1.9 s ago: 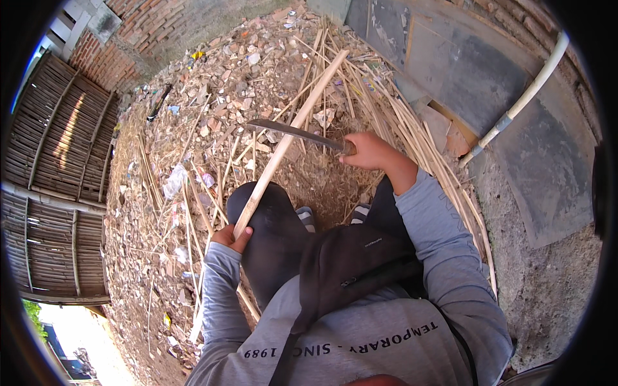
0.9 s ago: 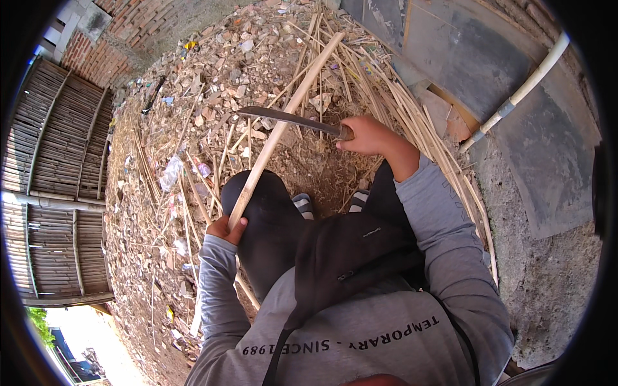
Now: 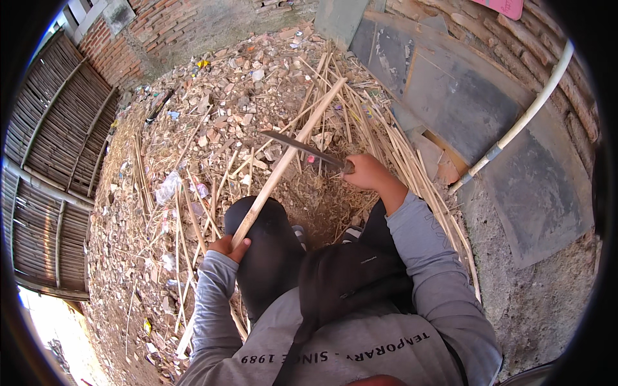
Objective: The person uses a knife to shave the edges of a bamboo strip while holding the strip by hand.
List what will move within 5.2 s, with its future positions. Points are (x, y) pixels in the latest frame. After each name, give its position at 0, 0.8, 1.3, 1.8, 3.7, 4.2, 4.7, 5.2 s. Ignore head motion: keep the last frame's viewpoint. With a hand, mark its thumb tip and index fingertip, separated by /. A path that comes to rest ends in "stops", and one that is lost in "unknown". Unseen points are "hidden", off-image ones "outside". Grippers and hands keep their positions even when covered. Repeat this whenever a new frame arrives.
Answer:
long dark-bladed knife: (310, 150) (296, 172) (299, 167) (300, 165) (305, 149) (311, 145) (304, 155) (307, 149)

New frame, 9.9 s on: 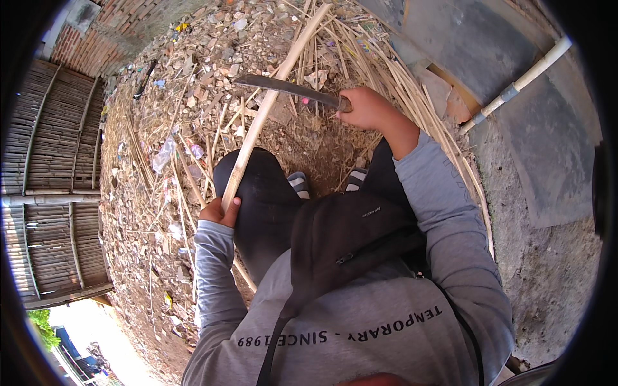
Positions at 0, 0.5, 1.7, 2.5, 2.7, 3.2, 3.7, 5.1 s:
long dark-bladed knife: (293, 89) (293, 95) (293, 97) (292, 100) (293, 101) (293, 100) (293, 100) (290, 116)
left hand: (239, 198)/(231, 205) (242, 199)/(228, 210) (246, 198)/(232, 209) (243, 199)/(230, 210) (242, 198)/(230, 211) (241, 199)/(231, 210) (241, 201)/(231, 210) (241, 200)/(227, 216)
right hand: (340, 116)/(345, 107) (346, 116)/(349, 108) (340, 120)/(346, 111) (339, 123)/(346, 113) (339, 125)/(344, 115) (339, 125)/(344, 113) (339, 125)/(343, 113) (343, 128)/(342, 119)

